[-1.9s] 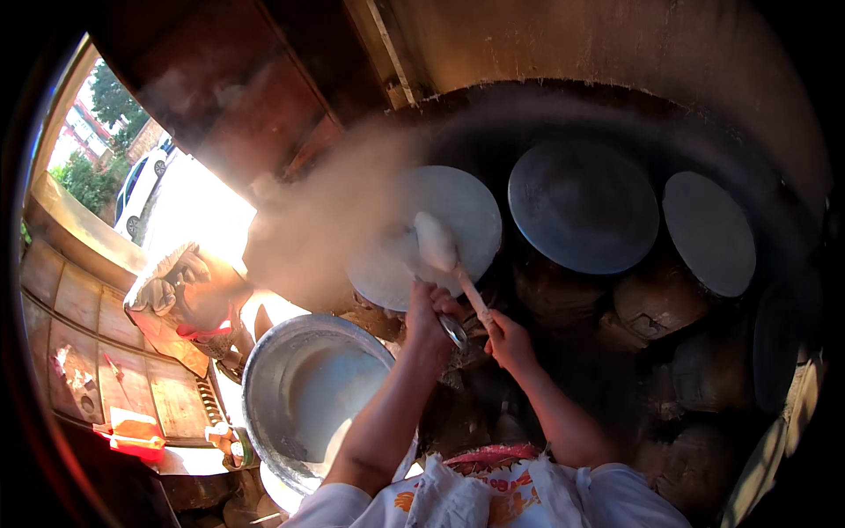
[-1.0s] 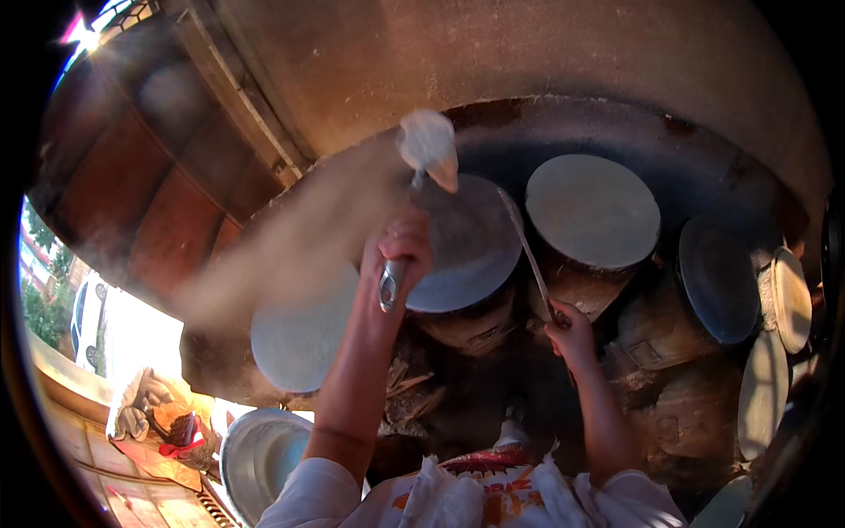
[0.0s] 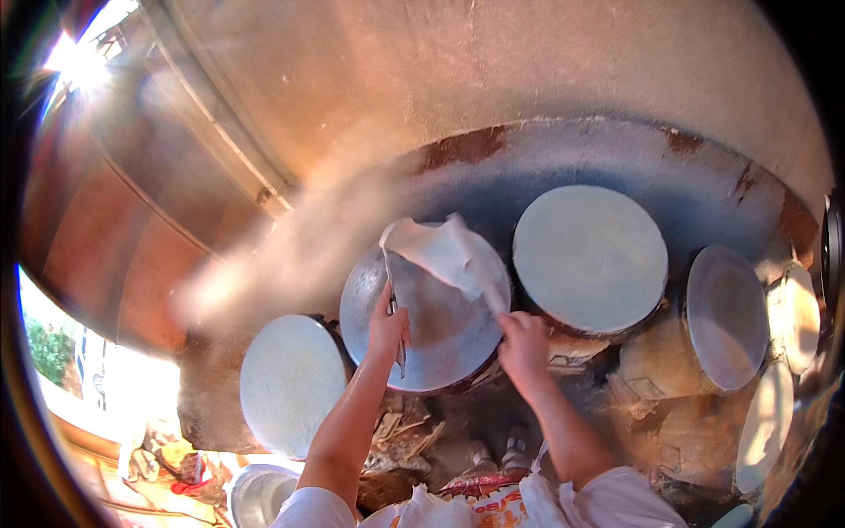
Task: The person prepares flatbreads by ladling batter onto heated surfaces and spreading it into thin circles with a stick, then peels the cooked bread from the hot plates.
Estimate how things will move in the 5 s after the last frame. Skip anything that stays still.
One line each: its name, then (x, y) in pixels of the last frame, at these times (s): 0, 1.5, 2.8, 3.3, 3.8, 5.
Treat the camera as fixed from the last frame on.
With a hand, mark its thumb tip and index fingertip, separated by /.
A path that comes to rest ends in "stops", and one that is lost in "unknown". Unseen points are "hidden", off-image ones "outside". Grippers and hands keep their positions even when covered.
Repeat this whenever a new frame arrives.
metal ladle: (392, 293) (357, 361) (394, 407) (327, 419) (281, 457) (314, 308)
flat wooden spreading stick: (486, 284) (408, 298) (434, 316) (456, 327) (443, 392) (478, 291)
left hand: (406, 311)/(393, 279) (371, 382)/(378, 408) (422, 429)/(391, 412) (340, 434)/(333, 434) (302, 480)/(286, 461) (415, 504)/outside
right hand: (509, 340)/(501, 320) (464, 301)/(448, 298) (498, 291)/(479, 293) (502, 378)/(490, 364) (444, 414)/(449, 402) (515, 309)/(504, 296)

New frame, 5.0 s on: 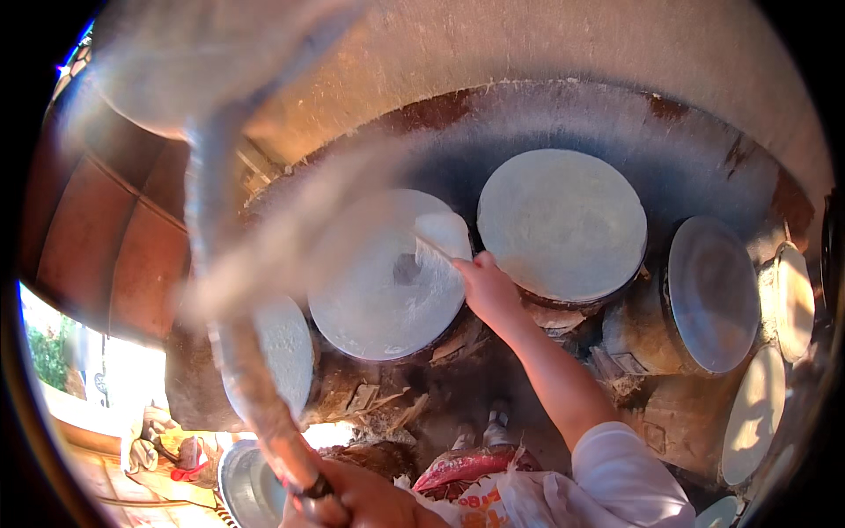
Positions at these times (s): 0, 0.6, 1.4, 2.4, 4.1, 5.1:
metal ladle: (218, 264) (353, 305) (352, 336) (742, 322) (702, 269) (695, 308)
flat wooden spreading stick: (445, 256) (461, 276) hidden (722, 360) (718, 283) (749, 271)
left hand: (310, 467)/(308, 509) (346, 319)/(335, 348) (352, 341)/(345, 369) (736, 330)/(741, 319) (695, 289)/(694, 292) (700, 340)/(688, 303)
right hand: (483, 275)/(472, 261) (507, 301)/(499, 287) (471, 321)/(465, 304) (688, 389)/(700, 380) (720, 328)/(720, 315) (747, 319)/(747, 307)

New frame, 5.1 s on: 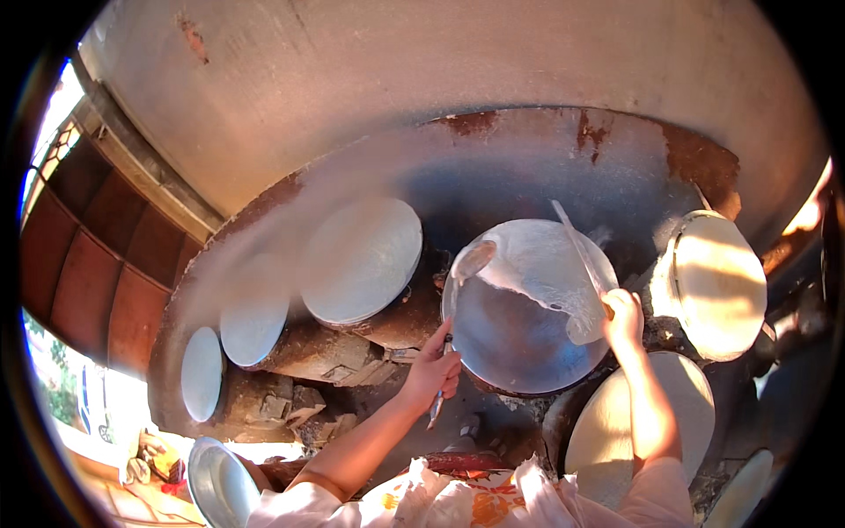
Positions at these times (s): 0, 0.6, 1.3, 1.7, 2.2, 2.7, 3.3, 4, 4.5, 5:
metal ladle: (452, 323) (443, 373) (389, 361) (411, 326) (336, 308) (324, 310) (403, 311) (474, 306) (504, 313) (488, 317)
flat wooden spreading stick: (585, 264) (506, 310) (519, 343) (556, 331) (429, 307) (514, 387) (559, 376) (597, 319) (541, 338) (568, 352)
left hand: (457, 355)/(448, 319) (434, 421)/(435, 384) (385, 408)/(390, 373) (395, 342)/(380, 361) (332, 314)/(313, 329) (313, 322)/(294, 335) (378, 342)/(402, 307) (455, 339)/(480, 301) (488, 320)/(493, 322) (476, 325)/(454, 338)
right hand: (596, 319)/(590, 306) (558, 344)/(545, 334) (586, 367)/(575, 357) (575, 388)/(571, 373) (426, 337)/(434, 330) (487, 400)/(500, 394) (542, 412)/(549, 399) (566, 374)/(579, 364) (532, 393)/(546, 376) (556, 400)/(565, 383)

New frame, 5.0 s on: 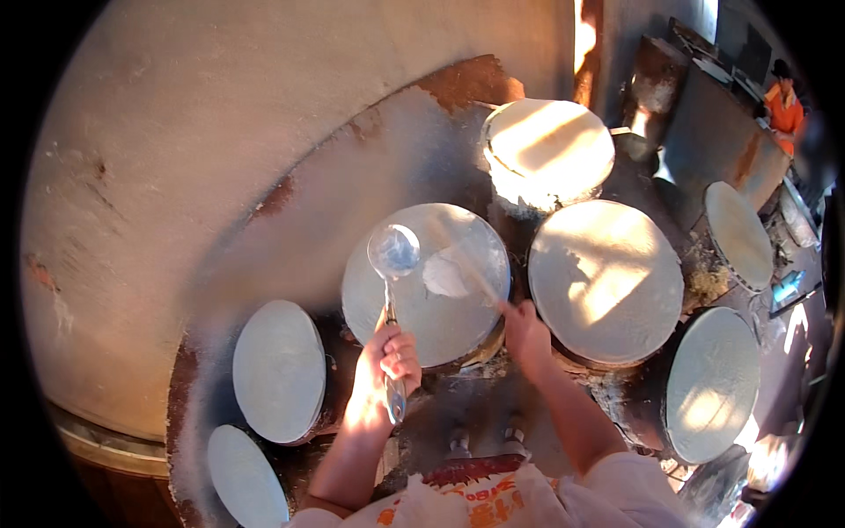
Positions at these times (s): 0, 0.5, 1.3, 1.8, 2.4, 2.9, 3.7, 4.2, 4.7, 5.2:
metal ladle: (391, 306) (402, 321) outside hidden hidden hidden hidden hidden hidden hidden
flat wooden spreading stick: (483, 284) (506, 318) (423, 457) (380, 513) (710, 365) (683, 265) (615, 157) (767, 199) (827, 255) hidden
thin round flatbread: (605, 281) (605, 281) (605, 281) (605, 281) (605, 281) (605, 281) (616, 268) (725, 241) (777, 221) (746, 233)
left hand: (390, 321)/(382, 343) (407, 325)/(405, 346) outside outside (373, 470)/(373, 468) (476, 321)/(477, 310) (535, 224)/(527, 213) (668, 197)/(659, 196) (734, 202)/(738, 199) (692, 232)/(694, 230)
right hand: (513, 322)/(505, 305) (535, 366)/(529, 350) (508, 352)/(494, 338) (447, 522)/(431, 511) (707, 399)/(713, 385) (712, 304)/(711, 292) (666, 239)/(673, 237) (738, 254)/(740, 254) (790, 272)/(789, 258) (751, 283)/(750, 280)

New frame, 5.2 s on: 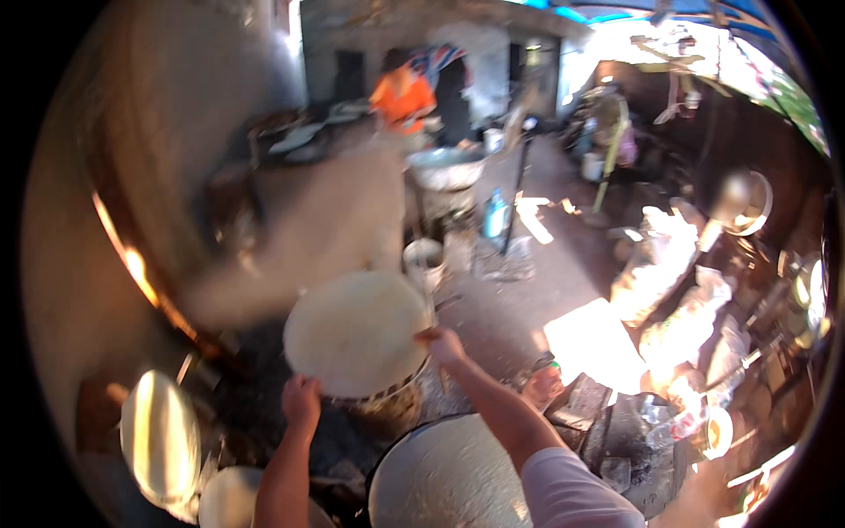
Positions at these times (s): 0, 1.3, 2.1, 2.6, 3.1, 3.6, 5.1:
flat wooden spreading stick: hidden (608, 418) (576, 418) (593, 429) (464, 225) (438, 282) hidden
thin round flatbread: (357, 333) (360, 355) (360, 355) (360, 355) (360, 355) hidden hidden
thin round flatbread: (452, 478) (490, 498) outside outside (318, 317) (361, 331) hidden
left hand: (314, 389)/(313, 387) (409, 482)/(402, 486) outside (301, 525)/(302, 518) (258, 365)/(254, 358) (290, 428)/(285, 411) unknown
right hand: (425, 342)/(422, 339) (644, 468)/(644, 455) (603, 500)/(619, 489) (579, 523)/(601, 516) (443, 313)/(451, 309) (439, 337)/(428, 327) unknown

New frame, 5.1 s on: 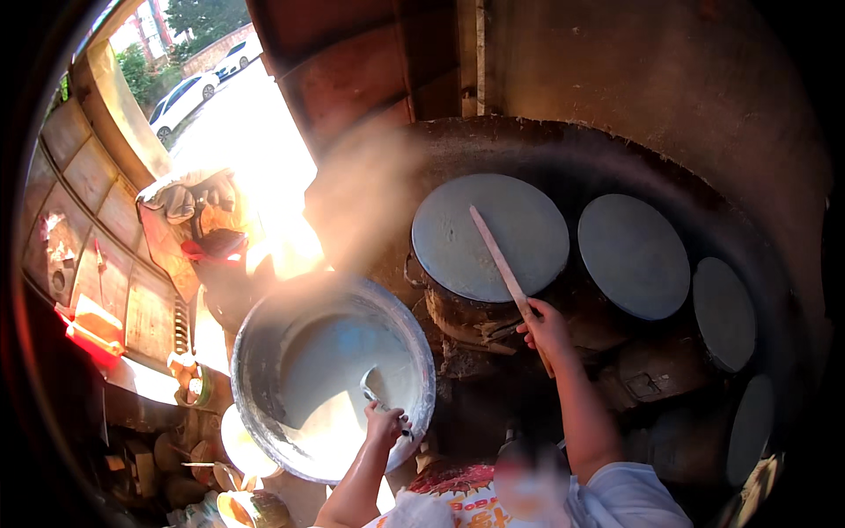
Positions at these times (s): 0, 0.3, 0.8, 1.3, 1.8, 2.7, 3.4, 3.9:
metal ladle: (379, 400) (373, 414) (359, 414) (359, 367) (396, 382) (288, 357) (295, 347) (706, 517)
flat wooden spreading stick: (510, 284) (496, 267) (463, 291) (415, 364) (416, 397) (389, 397) (429, 389) outside
left hand: (403, 412)/(381, 404) (380, 424)/(367, 415) (366, 427)/(365, 416) (369, 387)/(365, 370) (403, 387)/(402, 385) (282, 387)/(273, 420) (282, 375)/(298, 371) outside/(678, 527)
right hand: (527, 316)/(528, 303) (513, 312)/(517, 298) (492, 345)/(493, 325) (450, 391)/(449, 389) (443, 425)/(440, 420) (426, 452)/(412, 433) (451, 461)/(438, 443) outside

